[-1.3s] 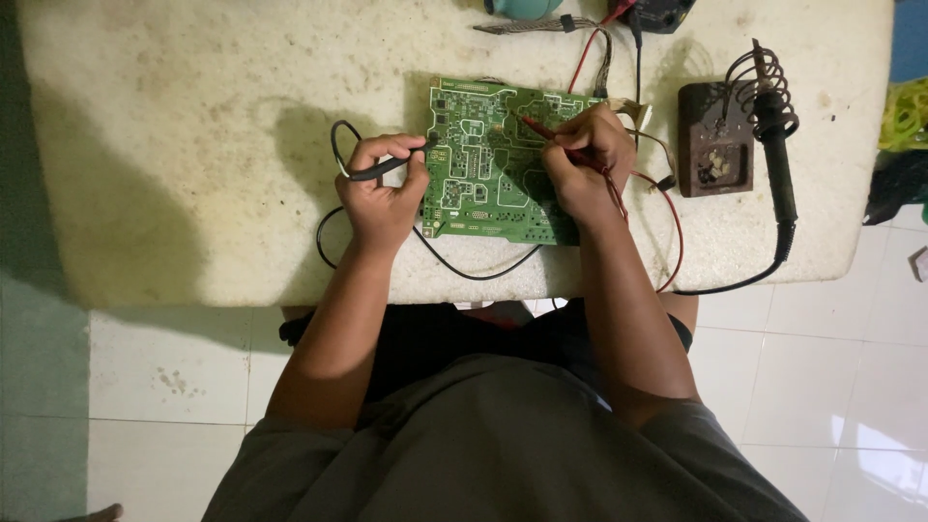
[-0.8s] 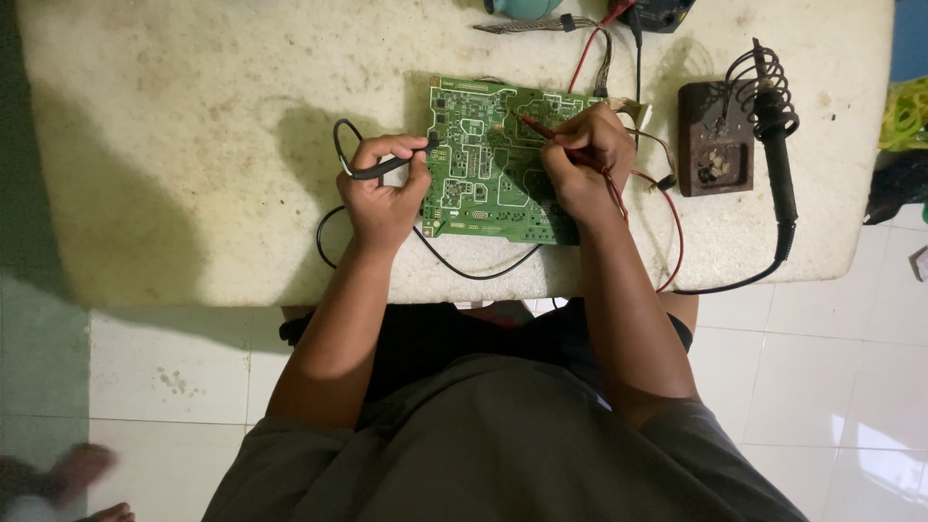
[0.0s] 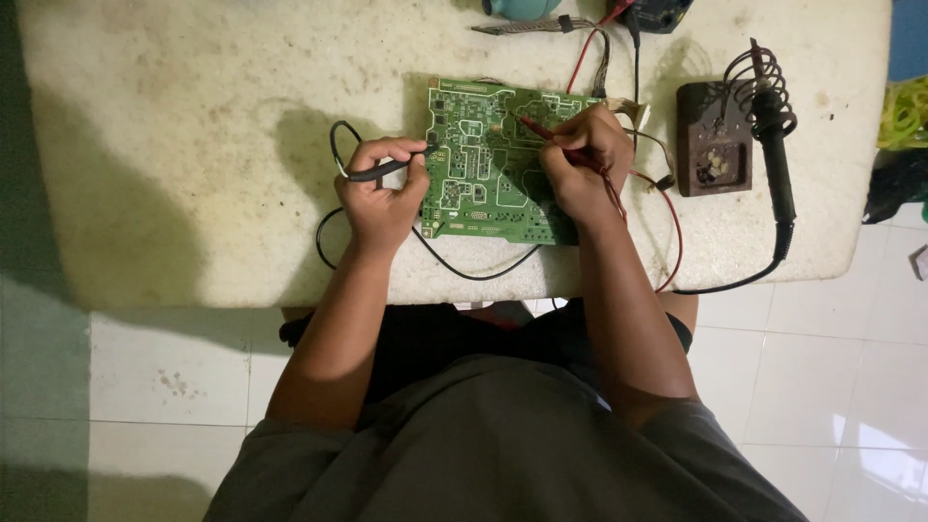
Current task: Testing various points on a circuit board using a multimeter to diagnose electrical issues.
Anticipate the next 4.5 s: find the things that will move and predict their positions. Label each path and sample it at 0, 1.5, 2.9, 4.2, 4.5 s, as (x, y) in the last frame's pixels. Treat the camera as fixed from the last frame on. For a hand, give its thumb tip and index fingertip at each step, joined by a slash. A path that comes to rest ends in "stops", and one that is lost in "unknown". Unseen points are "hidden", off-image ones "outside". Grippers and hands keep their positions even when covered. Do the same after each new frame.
red multimeter probe: (558, 142) (560, 142) (560, 141) (506, 120) (505, 124)
right hand: (552, 141)/(562, 148) (551, 139)/(560, 147) (553, 139)/(561, 146) (500, 127)/(519, 136) (495, 130)/(512, 138)

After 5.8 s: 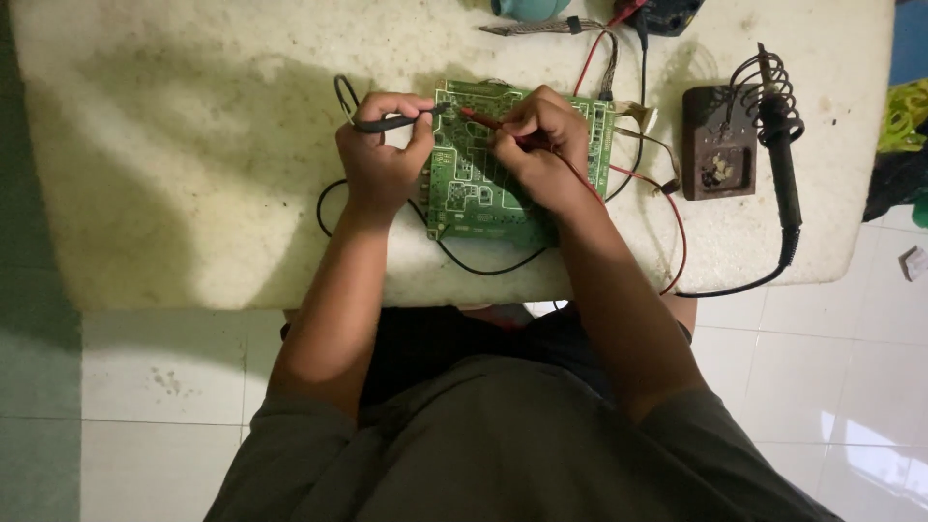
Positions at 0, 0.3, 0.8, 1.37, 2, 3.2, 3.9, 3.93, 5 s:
red multimeter probe: (508, 130) (507, 129) (507, 129) (507, 128) (505, 131) (507, 129) (542, 161) (536, 162) (507, 168)
left hand: (427, 118)/(415, 110) (428, 124)/(415, 115) (421, 128)/(404, 119) (417, 129)/(404, 119) (416, 121)/(405, 128) stops
right hand: (497, 136)/(521, 144) (495, 136)/(520, 145) (499, 133)/(520, 143) (500, 136)/(526, 142) (495, 132)/(507, 141) (502, 128)/(511, 132) (536, 161)/(545, 153) (530, 162)/(539, 156) (495, 165)/(513, 176)

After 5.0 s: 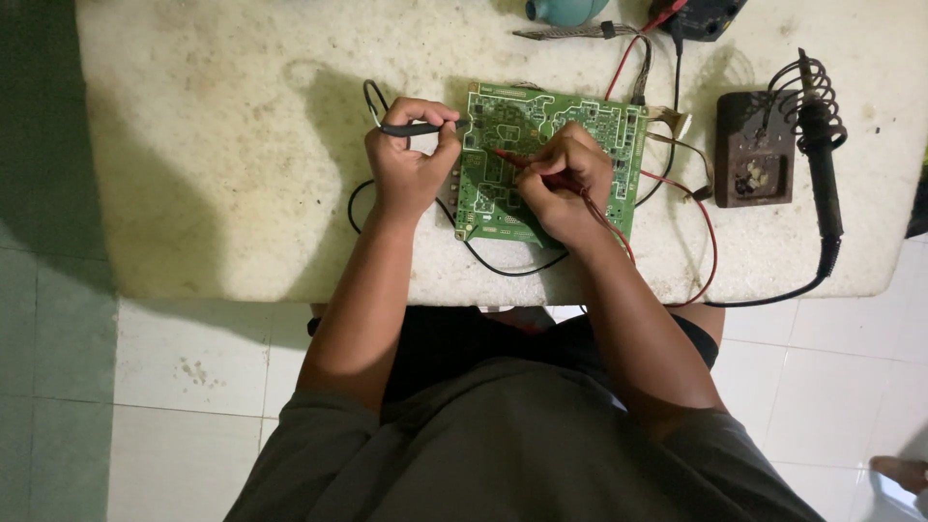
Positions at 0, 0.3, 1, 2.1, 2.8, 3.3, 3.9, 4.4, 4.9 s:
left hand: (450, 123)/(441, 128) (453, 125)/(442, 132) (458, 137)/(447, 143) stops

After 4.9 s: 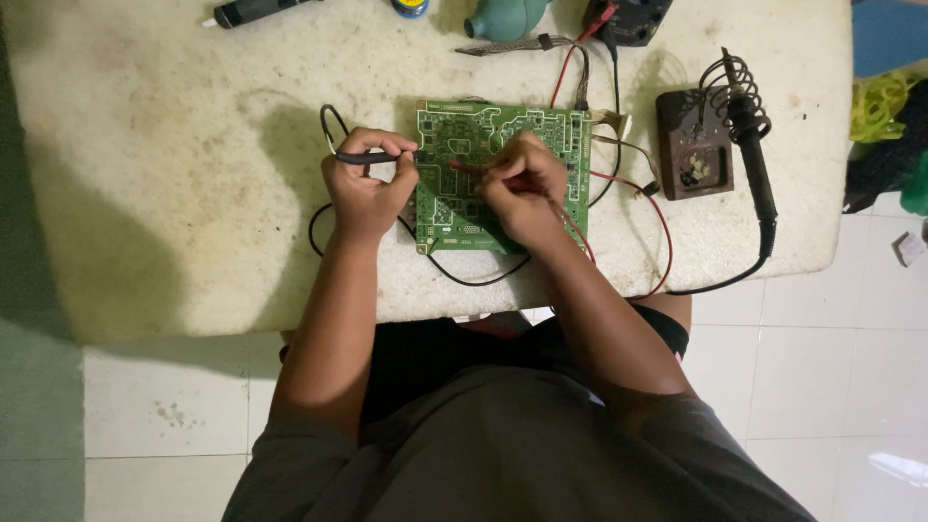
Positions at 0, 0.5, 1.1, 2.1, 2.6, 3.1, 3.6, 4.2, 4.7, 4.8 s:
black multimeter probe: (377, 157) (379, 156) (376, 157) (442, 137) (456, 150) stops
red multimeter probe: (496, 175) (591, 136) (570, 143) stops
left hand: (408, 152)/(398, 161) (409, 152)/(399, 161) (407, 152)/(397, 160) (468, 136)/(466, 135) (480, 147)/(482, 144) stops
right hand: (485, 172)/(501, 179) (574, 133)/(589, 136) (556, 139)/(574, 148) (562, 142)/(572, 148) stops

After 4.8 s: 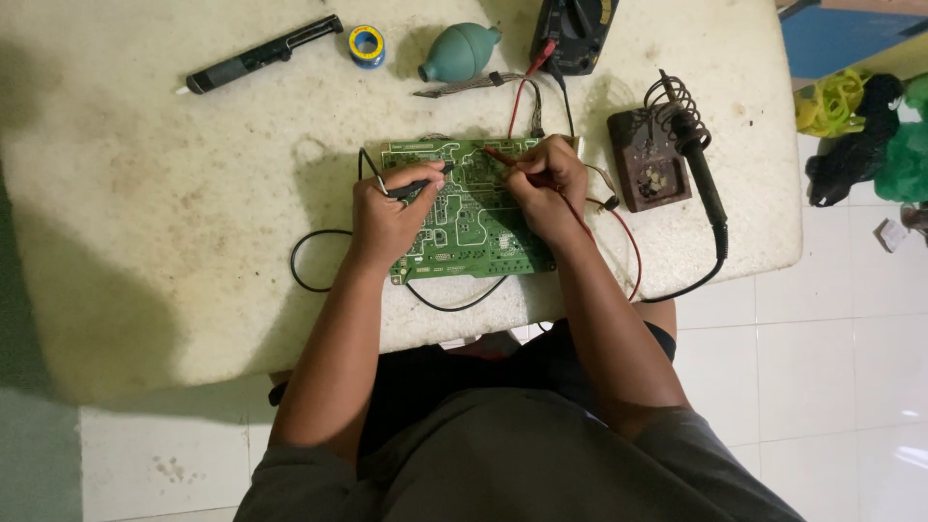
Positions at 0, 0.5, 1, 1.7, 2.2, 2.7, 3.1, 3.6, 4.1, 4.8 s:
black multimeter probe: (418, 184) (416, 179) (393, 188) (324, 204) (326, 208) (325, 205) (328, 206) (335, 209) (408, 238) (411, 238)
red multimeter probe: (523, 170) (522, 164) (544, 159) (597, 217) (593, 221) (586, 214) (555, 225) (512, 237) (504, 230) (500, 233)
left hand: (439, 179)/(440, 178) (437, 182)/(437, 173) (421, 185)/(414, 175) (329, 204)/(322, 191) (335, 210)/(325, 200) (336, 210)/(325, 196) (342, 211)/(330, 199) (355, 214)/(343, 202) (436, 227)/(424, 223) (438, 224)/(428, 223)
right hand: (515, 169)/(525, 175) (513, 168)/(532, 173) (551, 162)/(546, 152) (610, 208)/(611, 211) (589, 223)/(595, 216) (572, 220)/(582, 212) (539, 221)/(552, 223) (499, 243)/(518, 248) (491, 228)/(507, 232) (488, 234)/(498, 241)

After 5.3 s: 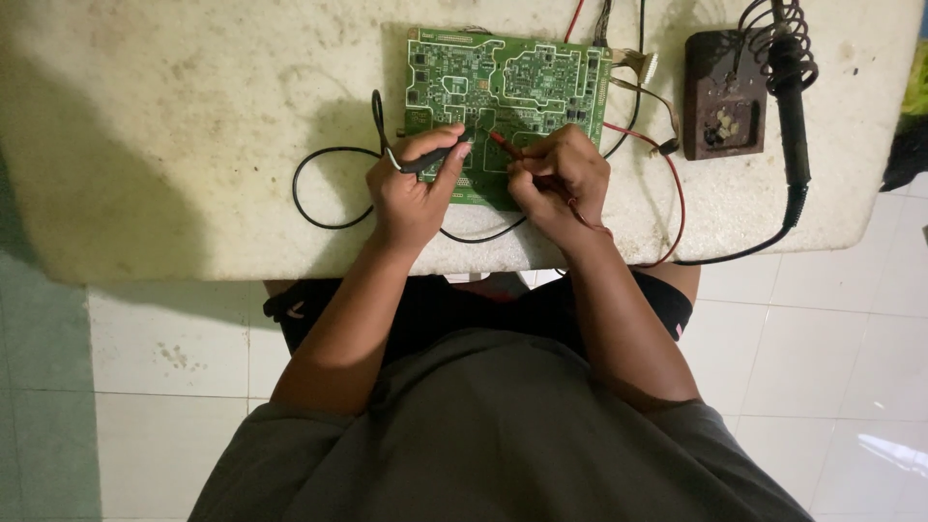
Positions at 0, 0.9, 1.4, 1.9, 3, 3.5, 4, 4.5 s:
red multimeter probe: (531, 162) (530, 165) (530, 164) (530, 164) (569, 151) (548, 120) stops
right hand: (520, 161)/(529, 174) (519, 166)/(528, 176) (518, 163)/(526, 175) (519, 165)/(527, 175) (554, 148)/(568, 156) (538, 120)/(558, 127) (542, 127)/(561, 137) (542, 127)/(562, 136)

